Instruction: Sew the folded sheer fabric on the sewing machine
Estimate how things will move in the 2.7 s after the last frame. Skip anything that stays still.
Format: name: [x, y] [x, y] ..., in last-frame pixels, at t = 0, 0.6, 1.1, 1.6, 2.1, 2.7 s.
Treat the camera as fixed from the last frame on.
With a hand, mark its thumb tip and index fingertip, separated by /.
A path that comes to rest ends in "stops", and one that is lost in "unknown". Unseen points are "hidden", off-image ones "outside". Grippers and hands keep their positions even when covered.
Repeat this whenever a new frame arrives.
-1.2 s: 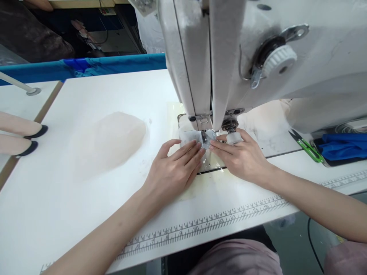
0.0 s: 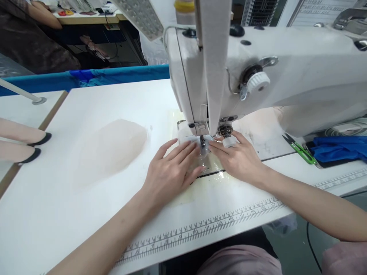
left hand: [203, 166]/[202, 148] [191, 159]/[202, 152] [195, 161]/[206, 152] [196, 164]/[209, 152] [194, 163]/[207, 152] [195, 164]/[206, 152]
right hand: [221, 150]/[211, 149] [213, 163]/[203, 160] [217, 154]/[213, 151] [215, 153]/[209, 147] [214, 153]/[210, 148] [223, 156]/[209, 158]

